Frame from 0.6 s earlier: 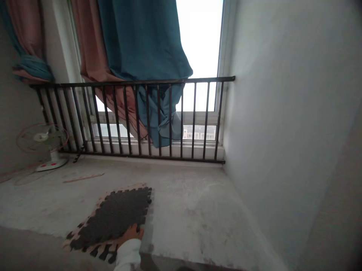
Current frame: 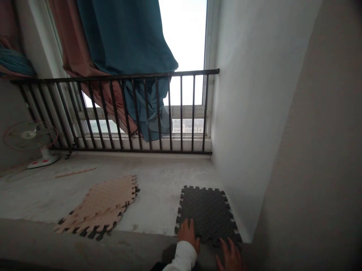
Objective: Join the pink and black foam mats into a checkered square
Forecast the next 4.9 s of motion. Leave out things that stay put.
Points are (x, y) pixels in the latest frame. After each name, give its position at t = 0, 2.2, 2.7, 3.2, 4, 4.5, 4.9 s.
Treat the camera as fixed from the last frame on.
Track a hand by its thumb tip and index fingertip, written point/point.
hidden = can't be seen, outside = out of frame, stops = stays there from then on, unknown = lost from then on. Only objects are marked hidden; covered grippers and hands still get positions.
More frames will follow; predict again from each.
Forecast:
pink foam mat: (105, 202) (108, 196) (130, 197) (156, 207) (156, 206) (157, 206) (159, 205)
left hand: (199, 243)/(193, 222) (132, 205)/(136, 201) (154, 206)/(155, 204) (170, 247)/(174, 228) (178, 224)/(182, 219) (178, 230)/(182, 219) (180, 229)/(184, 221)

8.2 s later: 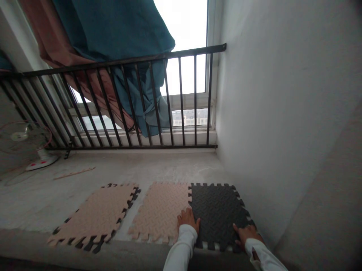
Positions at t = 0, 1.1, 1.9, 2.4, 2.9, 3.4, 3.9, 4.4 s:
pink foam mat: (97, 214) (97, 214) (97, 214) (98, 213) (99, 214) (167, 192) (195, 191) (195, 191)
left hand: (197, 217)/(191, 208) (196, 200)/(193, 191) (160, 198)/(161, 195) (113, 224)/(117, 222) (118, 223)/(121, 218) (186, 208)/(188, 199) (166, 220)/(157, 212) (167, 224)/(159, 213)
right hand: (240, 241)/(233, 225) (240, 245)/(233, 225) (240, 242)/(235, 226) (238, 239)/(232, 225) (239, 240)/(233, 225) (238, 240)/(233, 223) (239, 240)/(233, 224) (206, 230)/(203, 212)

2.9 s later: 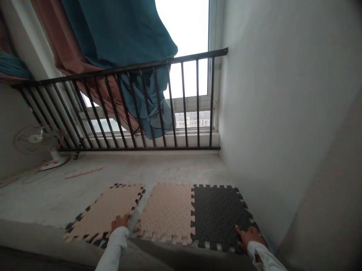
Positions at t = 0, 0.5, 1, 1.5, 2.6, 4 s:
pink foam mat: (107, 212) (170, 193) (198, 192) (198, 192) (212, 173) (211, 173)
left hand: (124, 221)/(128, 216) (189, 208)/(191, 199) (169, 220)/(161, 211) (171, 224)/(163, 213) (171, 227)/(163, 216) (170, 227)/(163, 214)
right hand: (242, 242)/(236, 226) (242, 242)/(237, 225) (242, 242)/(237, 225) (209, 230)/(206, 213) (216, 183)/(216, 180) (210, 185)/(217, 178)

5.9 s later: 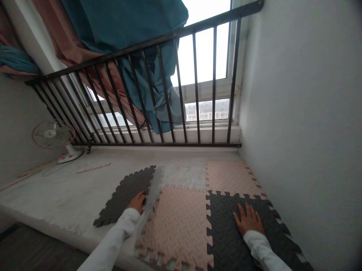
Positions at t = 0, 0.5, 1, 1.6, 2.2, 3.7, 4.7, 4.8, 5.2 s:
black foam mat: (128, 194) (181, 173) (188, 170) (193, 172) (189, 171) stops
left hand: (138, 206)/(145, 198) (197, 184)/(200, 180) (201, 178)/(205, 175) (210, 185)/(212, 182) (204, 187)/(208, 185) (207, 184)/(209, 182) (208, 189)/(210, 188) stops

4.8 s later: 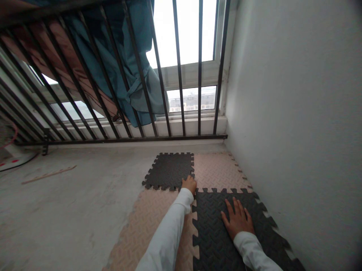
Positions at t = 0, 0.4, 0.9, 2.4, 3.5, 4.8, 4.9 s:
left hand: (194, 186)/(196, 184) (193, 184)/(195, 183) (193, 183)/(196, 183) (201, 184)/(196, 175) (185, 192)/(179, 181) (164, 196)/(157, 184) (163, 195)/(156, 184)
right hand: (223, 212)/(227, 200) (223, 212)/(227, 201) (223, 212)/(227, 201) (223, 212)/(227, 201) (223, 212)/(227, 200) (218, 201)/(221, 193) (207, 190)/(209, 181)

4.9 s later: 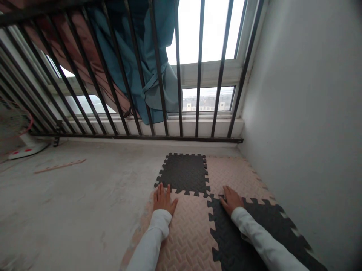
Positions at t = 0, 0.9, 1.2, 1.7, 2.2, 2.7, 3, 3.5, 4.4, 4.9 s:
right hand: (222, 197)/(224, 187) (199, 173)/(204, 166) (199, 168)/(204, 161) (199, 166)/(203, 161) (198, 165)/(203, 159) (196, 162)/(201, 158) (197, 162)/(201, 157) (201, 189)/(204, 178) outside unknown

